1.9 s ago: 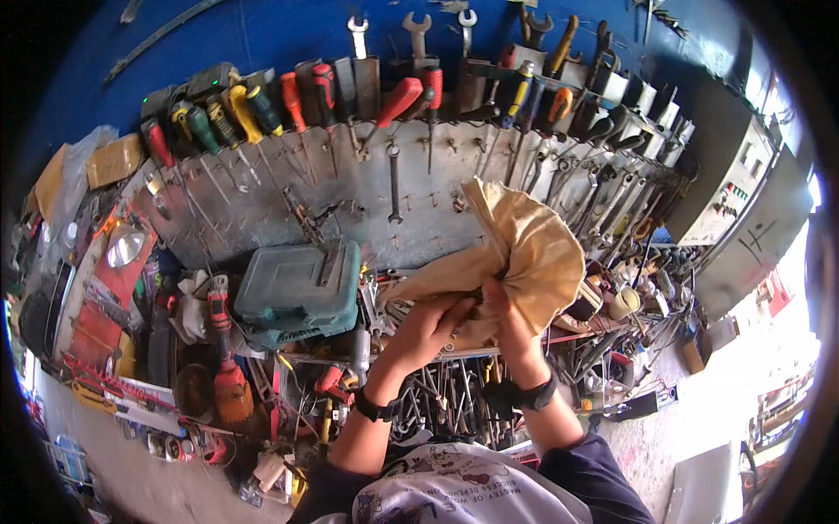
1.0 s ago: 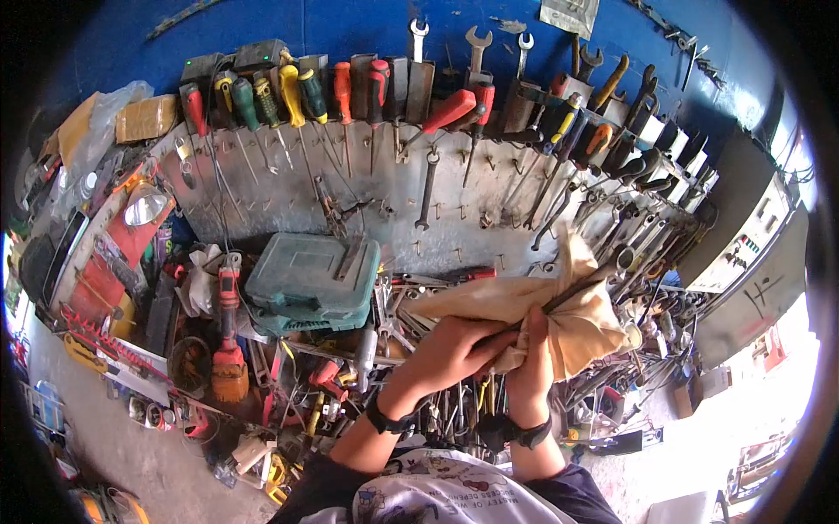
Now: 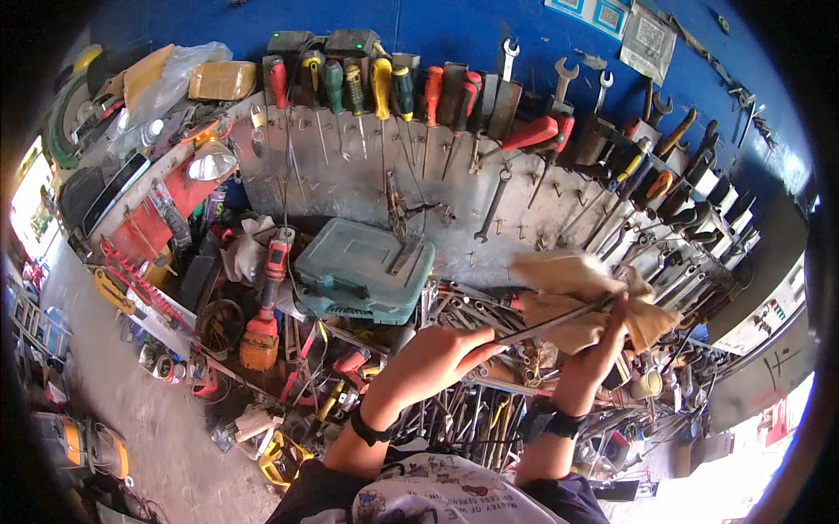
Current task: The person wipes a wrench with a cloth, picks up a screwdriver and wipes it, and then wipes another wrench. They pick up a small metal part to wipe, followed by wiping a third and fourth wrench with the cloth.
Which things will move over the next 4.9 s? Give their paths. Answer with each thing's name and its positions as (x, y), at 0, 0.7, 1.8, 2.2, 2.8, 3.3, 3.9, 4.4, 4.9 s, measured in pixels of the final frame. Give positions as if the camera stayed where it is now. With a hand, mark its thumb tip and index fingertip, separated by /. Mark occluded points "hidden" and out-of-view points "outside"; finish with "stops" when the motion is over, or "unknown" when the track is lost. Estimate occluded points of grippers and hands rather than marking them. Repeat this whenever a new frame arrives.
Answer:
beige cloth rag: (590, 304) (592, 311) (550, 292) (575, 280) (623, 356) (637, 384) (634, 386) (634, 397) (620, 391)
long steel combination wrench: (551, 324) (524, 332) (493, 311) (524, 297) (455, 209) (515, 210) stops
left hand: (493, 352)/(475, 350) (483, 351)/(469, 343) (462, 342)/(464, 331) (470, 324)/(462, 326) (440, 232)/(447, 256) (504, 234)/(503, 257) (499, 243)/(501, 268) (486, 271)/(485, 276) (463, 314)/(458, 316)
right hand: (623, 304)/(615, 289) (631, 321)/(624, 290) (576, 277)/(551, 258) (609, 278)/(595, 267) (647, 357)/(646, 349) (662, 387)/(662, 381) (654, 390)/(656, 385) (656, 402)/(656, 397) (641, 389)/(640, 384)

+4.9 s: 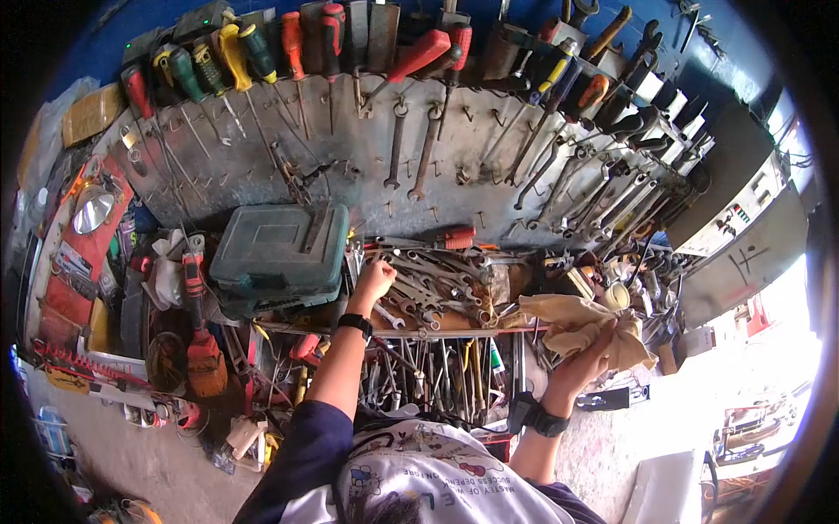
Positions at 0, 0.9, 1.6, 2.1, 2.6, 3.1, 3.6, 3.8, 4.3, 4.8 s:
beige cloth rag: (587, 329) (607, 369) (618, 396) (612, 381) (571, 296) (562, 299) (628, 298) (628, 342) (635, 300) (629, 312)
steel combination wrench: hidden hidden hidden hidden (501, 296) (504, 315) (536, 316) (537, 319) (547, 354) (534, 337)
left hand: (395, 271)/(391, 274) (407, 274)/(404, 274) (437, 270)/(439, 263) (440, 262)/(442, 260) (498, 297)/(508, 279) (496, 318)/(497, 311) (496, 329)/(483, 324) (501, 335)/(483, 330) (525, 361)/(510, 351) (499, 349)/(479, 342)
right hand: (612, 325)/(609, 317) (625, 367)/(627, 359) (635, 396)/(632, 390) (628, 376)/(630, 370) (546, 306)/(544, 300) (573, 295)/(568, 285) (579, 315)/(591, 300) (578, 322)/(584, 302) (608, 312)/(605, 299) (669, 327)/(663, 299)

